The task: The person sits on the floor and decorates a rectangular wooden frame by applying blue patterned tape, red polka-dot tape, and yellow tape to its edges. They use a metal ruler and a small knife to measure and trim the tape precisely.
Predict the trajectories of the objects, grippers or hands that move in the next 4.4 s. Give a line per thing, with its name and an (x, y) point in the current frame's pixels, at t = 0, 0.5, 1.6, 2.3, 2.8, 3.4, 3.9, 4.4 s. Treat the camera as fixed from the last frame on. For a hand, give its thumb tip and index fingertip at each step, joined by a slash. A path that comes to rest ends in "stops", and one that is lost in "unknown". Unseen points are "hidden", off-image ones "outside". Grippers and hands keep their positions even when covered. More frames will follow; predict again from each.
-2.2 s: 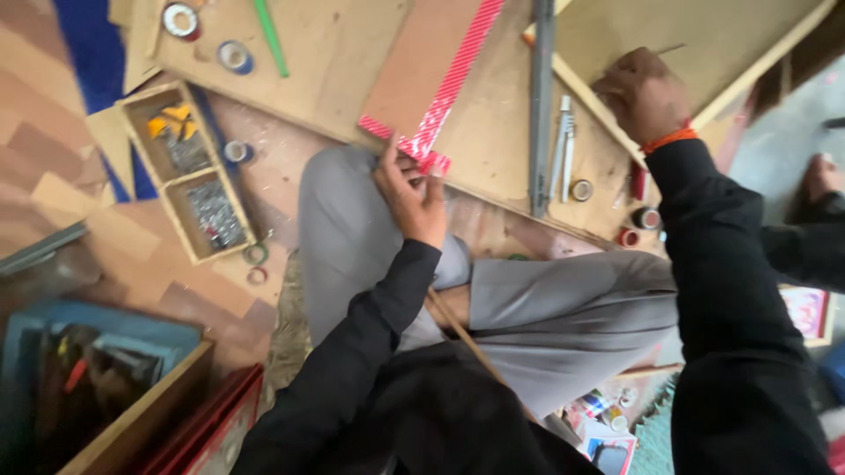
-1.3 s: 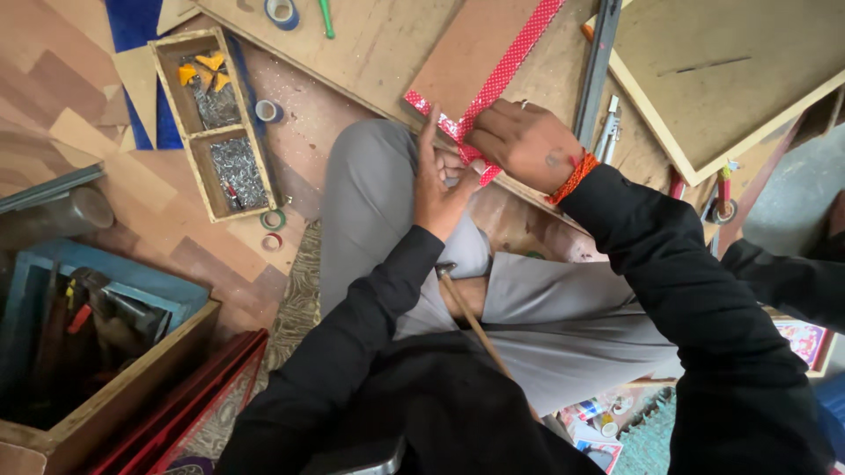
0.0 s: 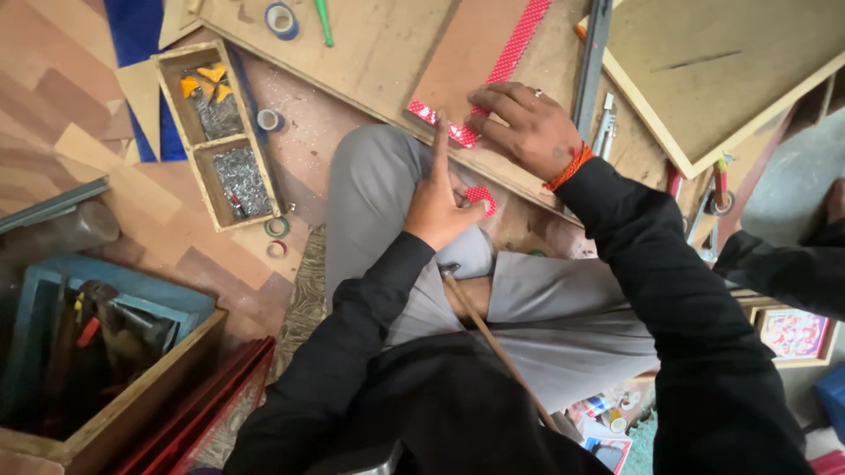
rectangular wooden frame with red and blue trim: (482, 55) (478, 58) outside (487, 48) stops
red polka-dot tape roll: (481, 201) (480, 205) (377, 191) (442, 181) (456, 208) (360, 107) (287, 30) (311, 35)
plain red tape roll: hidden hidden hidden hidden hidden hidden (634, 354) (655, 335)
left hand: (481, 203)/(434, 119) (478, 206)/(428, 119) (365, 194)/(333, 153) (430, 175)/(422, 165) (442, 206)/(432, 188) (298, 20)/(290, 30) (284, 23)/(264, 18) (524, 215)/(517, 189)
right hand: (483, 137)/(475, 119) (485, 142)/(480, 112) (452, 89)/(483, 73) (426, 213)/(459, 185) (465, 236)/(494, 215) (740, 380)/(755, 384) (627, 342)/(632, 334) (657, 338)/(703, 338)

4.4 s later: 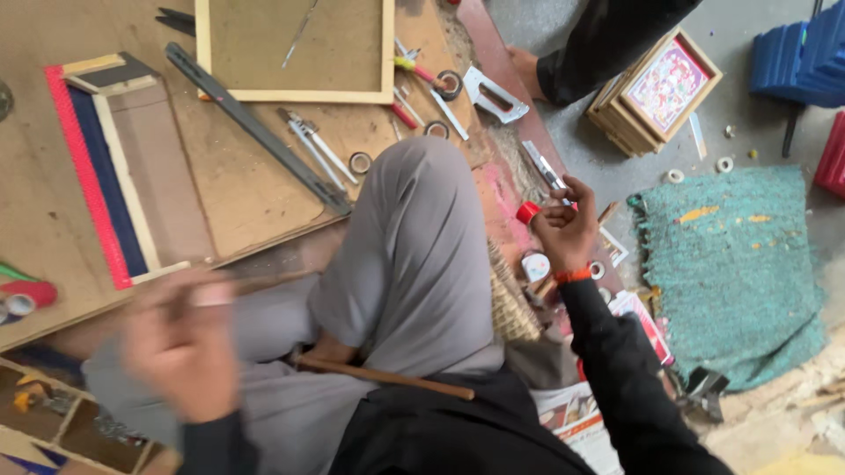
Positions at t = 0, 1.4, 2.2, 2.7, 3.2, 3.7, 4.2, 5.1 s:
rectangular wooden frame with red and blue trim: (132, 172) (132, 172) (129, 211) (124, 214) (131, 220) (155, 216) (147, 222) (152, 213)
plain red tape roll: (529, 212) (213, 271) (205, 259) (196, 266) (186, 261) stops
small wooden-handled hammer: (383, 376) (383, 376) (383, 376) (383, 376) (383, 376) (309, 245) (273, 250) (259, 221)
left hand: (218, 288)/(196, 275) (157, 282)/(161, 285) (179, 254)/(88, 285) (139, 284)/(119, 280) (168, 270)/(134, 265) (180, 259)/(150, 257) (166, 264)/(143, 257) (176, 264)/(152, 258)
right hand: (538, 211)/(566, 176) (232, 276)/(210, 269) (230, 267)/(201, 261) (222, 272)/(185, 263) (249, 273)/(205, 242) (345, 274)/(317, 232) (323, 253)/(274, 244) (294, 226)/(276, 206)

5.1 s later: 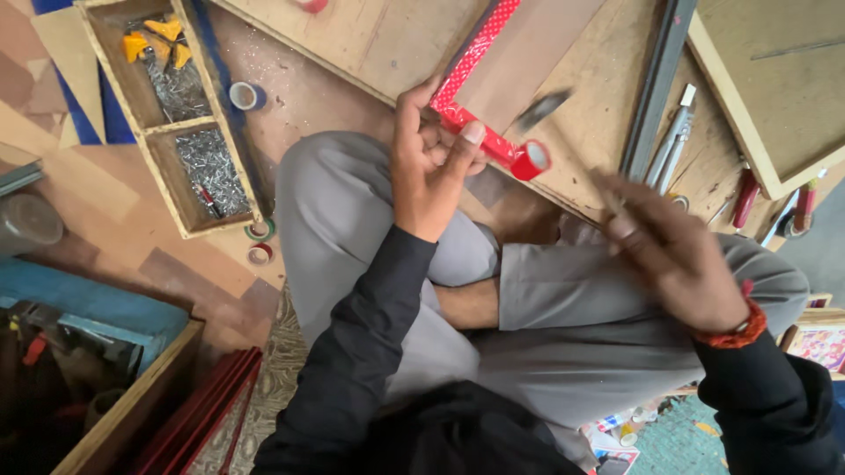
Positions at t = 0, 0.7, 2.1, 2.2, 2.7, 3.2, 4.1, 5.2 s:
rectangular wooden frame with red and blue trim: (522, 63) (524, 54) (531, 46) (528, 48) (527, 48) (524, 38) (533, 32) (564, 2)
plain red tape roll: (531, 160) (525, 145) (520, 158) (525, 160) (526, 167) (520, 184) (484, 194) (483, 195)
small wooden-handled hammer: (610, 198) (616, 230) (587, 242) stops
thin metal knife blade: (796, 50) (796, 50) (548, 144) (547, 140) (511, 151) (658, 47) hidden hidden
left hand: (475, 130)/(441, 85) (504, 142)/(439, 79) (525, 152)/(460, 93) (532, 158)/(462, 97) (533, 171)/(468, 100) (544, 188)/(462, 99) (501, 207)/(433, 81) (496, 194)/(432, 68)
right hand: (618, 229)/(608, 183) (605, 226)/(600, 177) (553, 117)/(551, 110) (554, 122)/(552, 95) (526, 151)/(507, 143) (545, 116)/(535, 122) (519, 198)/(490, 119) (481, 138)/(462, 89)

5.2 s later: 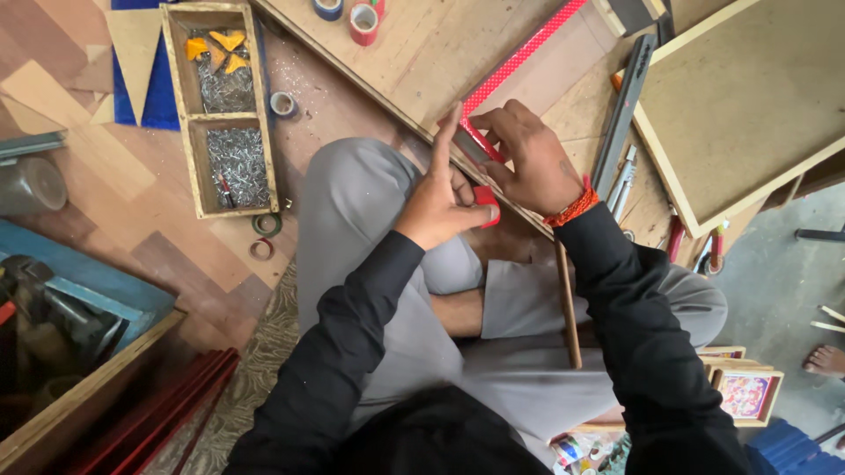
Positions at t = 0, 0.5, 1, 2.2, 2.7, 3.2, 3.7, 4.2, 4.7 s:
rectangular wooden frame with red and blue trim: (554, 73) (521, 71) (521, 71) (539, 75) (571, 66) (610, 53) stops
plain red tape roll: (486, 205) (470, 184) (590, 139) (632, 91) (632, 94) (634, 93) (638, 94) (640, 90) (619, 95)
thin metal knife blade: hidden hidden hidden (577, 140) (577, 140) (584, 139) (587, 133) (660, 50) (642, 64)
left hand: (491, 212)/(452, 106) (476, 210)/(429, 120) (574, 128)/(572, 126) outside (600, 6)/outside (543, 135)/(556, 121) (536, 137)/(541, 125) (600, 70)/(619, 59) (599, 79)/(612, 68)
right hand: (485, 163)/(476, 122) (452, 193)/(446, 145) (578, 156)/(611, 138) (624, 110)/(625, 73) (623, 114)/(629, 70) (617, 108)/(651, 48) (619, 113)/(676, 36) (624, 102)/(690, 34) (626, 98)/(658, 46)

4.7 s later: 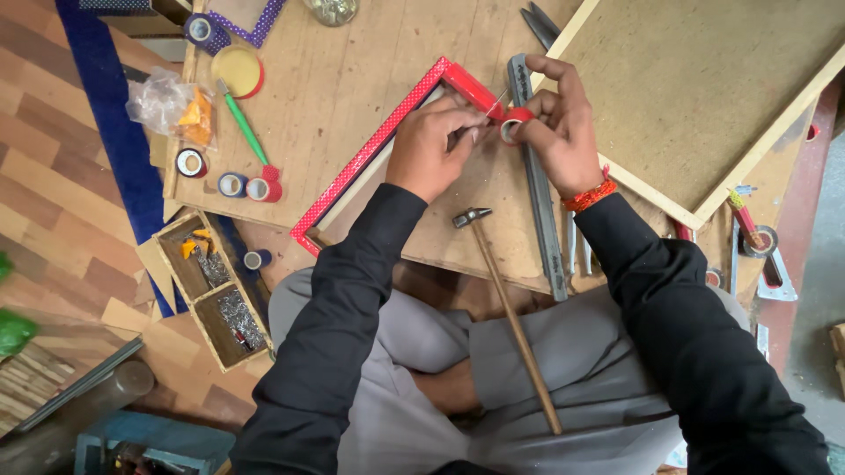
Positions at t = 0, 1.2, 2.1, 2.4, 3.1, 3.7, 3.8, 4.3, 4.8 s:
rectangular wooden frame with red and blue trim: (389, 156) (389, 156) (389, 156) (393, 161) (396, 163) (401, 166) (401, 168) (389, 168) (396, 225)
plain red tape roll: (516, 125) (520, 133) (503, 173) stops
small wooden-handled hammer: (514, 321) (514, 321) (514, 321) (514, 321) (514, 321) (514, 321) (514, 321) (445, 321) (627, 274)
thin metal knife blade: (486, 113) (503, 104) (385, 39) (321, 36) stops
left hand: (475, 131)/(481, 115) (476, 128)/(486, 117) (386, 68)/(389, 44) (421, 114)/(423, 78) (421, 115)/(430, 77) (426, 116)/(432, 83) (424, 119)/(432, 81) (391, 132)/(380, 120) (391, 198)/(396, 195)
right hand: (525, 125)/(533, 62) (514, 142)/(537, 85) (510, 167)/(503, 155) (511, 146)/(515, 110) (523, 123)/(527, 113) (489, 93)/(505, 82) (505, 112)/(519, 96) (450, 298)/(459, 262) (618, 274)/(621, 245)

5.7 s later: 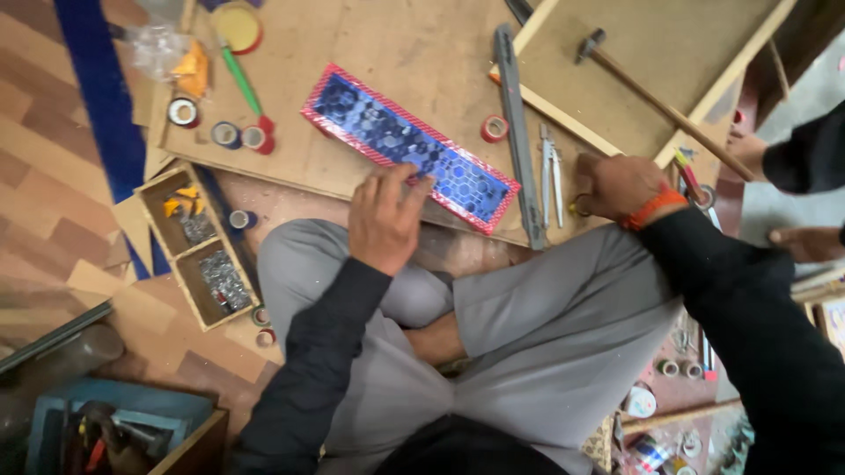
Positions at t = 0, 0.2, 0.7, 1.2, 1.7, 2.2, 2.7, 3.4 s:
yellow tape roll: (581, 206) (597, 192) (590, 185) (522, 306) (523, 320) (515, 311) (502, 288) (529, 234)
left hand: (415, 201)/(428, 179) (409, 236)/(402, 212) (445, 267)/(444, 252) (518, 350)/(520, 297) (507, 354)/(511, 336) (494, 341)/(482, 313) (472, 312)/(462, 313) (321, 102)/(311, 107)
right hand: (580, 204)/(591, 179) (598, 188)/(606, 172) (588, 173)/(589, 169) (524, 318)/(545, 311) (511, 331)/(536, 334) (511, 321)/(524, 323) (497, 301)/(500, 292) (498, 234)/(502, 224)

